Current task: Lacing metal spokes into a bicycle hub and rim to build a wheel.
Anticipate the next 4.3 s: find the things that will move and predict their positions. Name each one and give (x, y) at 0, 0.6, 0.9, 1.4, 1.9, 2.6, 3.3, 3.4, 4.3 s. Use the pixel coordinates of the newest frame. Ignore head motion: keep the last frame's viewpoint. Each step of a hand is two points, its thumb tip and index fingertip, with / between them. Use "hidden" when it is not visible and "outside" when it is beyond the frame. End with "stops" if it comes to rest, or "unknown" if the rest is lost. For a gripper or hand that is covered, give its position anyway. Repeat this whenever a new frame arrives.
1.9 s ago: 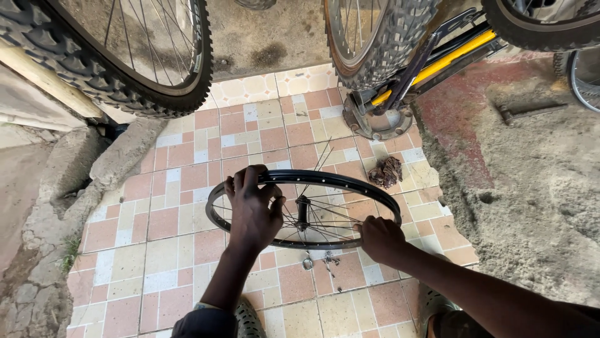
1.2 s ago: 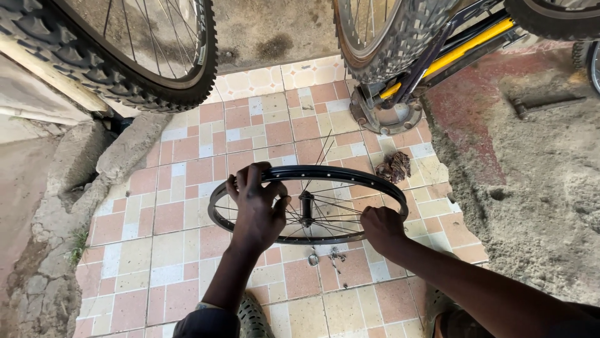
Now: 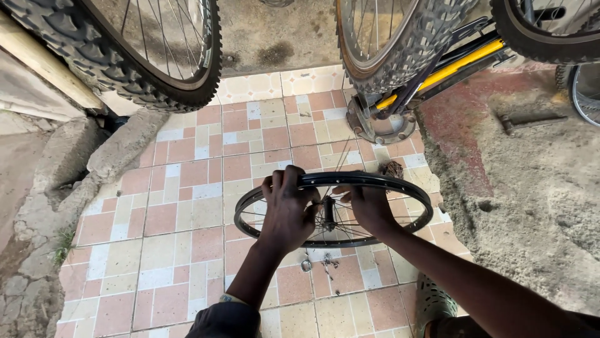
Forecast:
black bicycle rim with hub and spokes: (332, 209) (348, 212) (346, 210) (337, 207) (334, 205) (328, 206) (334, 200) (334, 200) (324, 197)
left hand: (320, 208)/(313, 206) (340, 214)/(335, 209) (335, 212)/(332, 206) (323, 203)/(316, 202) (317, 201)/(310, 200) (316, 198)/(309, 197) (324, 190)/(316, 189) (322, 188)/(315, 189) (300, 187)/(293, 187)
right hand: (350, 183)/(339, 183) (332, 185)/(323, 172) (339, 194)/(326, 177) (366, 219)/(363, 219) (371, 214)/(367, 215) (366, 201)/(362, 198) (336, 188)/(331, 182) (337, 185)/(333, 184) (381, 170)/(375, 169)

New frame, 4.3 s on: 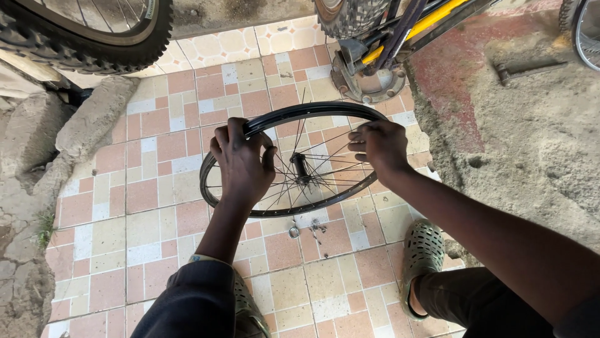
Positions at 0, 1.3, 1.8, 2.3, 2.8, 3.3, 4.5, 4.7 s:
black bicycle rim with hub and spokes: (301, 162) (280, 149) (279, 147) (281, 149) (281, 149) (281, 151) (288, 162) (299, 169)
left hand: (274, 153)/(266, 153) (246, 125)/(242, 122) (249, 123)/(243, 122) (251, 125)/(245, 122) (250, 125)/(246, 123) (246, 127)/(243, 125) (270, 149)/(267, 149) (289, 173)/(295, 165)
right hand: (362, 129)/(356, 128) (338, 110)/(341, 112) (340, 109)/(341, 110) (341, 112)/(345, 112) (343, 112)/(345, 112) (339, 111)/(341, 112) (311, 126)/(304, 125) (316, 140)/(306, 140)

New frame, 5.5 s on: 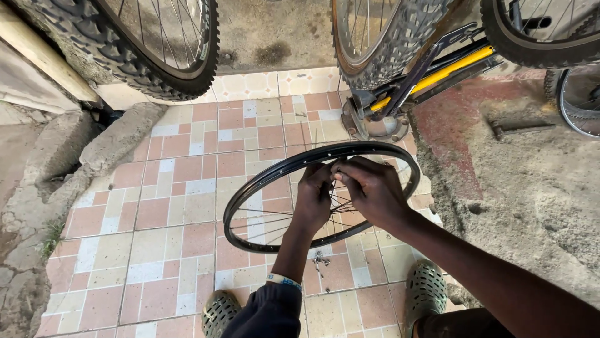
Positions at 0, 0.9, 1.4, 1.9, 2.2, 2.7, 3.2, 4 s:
black bicycle rim with hub and spokes: (322, 195) (330, 193) (331, 191) (324, 197) (327, 191) (312, 199) (308, 215) (291, 220)
left hand: (327, 177)/(339, 173) (333, 170)/(343, 176) (324, 162)/(340, 162) (340, 178)/(338, 174) (320, 167)/(326, 171) (303, 164)/(326, 188) (284, 169)/(298, 193) (269, 161)/(280, 190)
right hand: (336, 171)/(329, 168) (328, 162)/(336, 152) (338, 169)/(339, 163) (343, 169)/(343, 162) (344, 175)/(342, 168) (347, 182)/(346, 175) (335, 191)/(333, 182) (341, 169)/(340, 158)

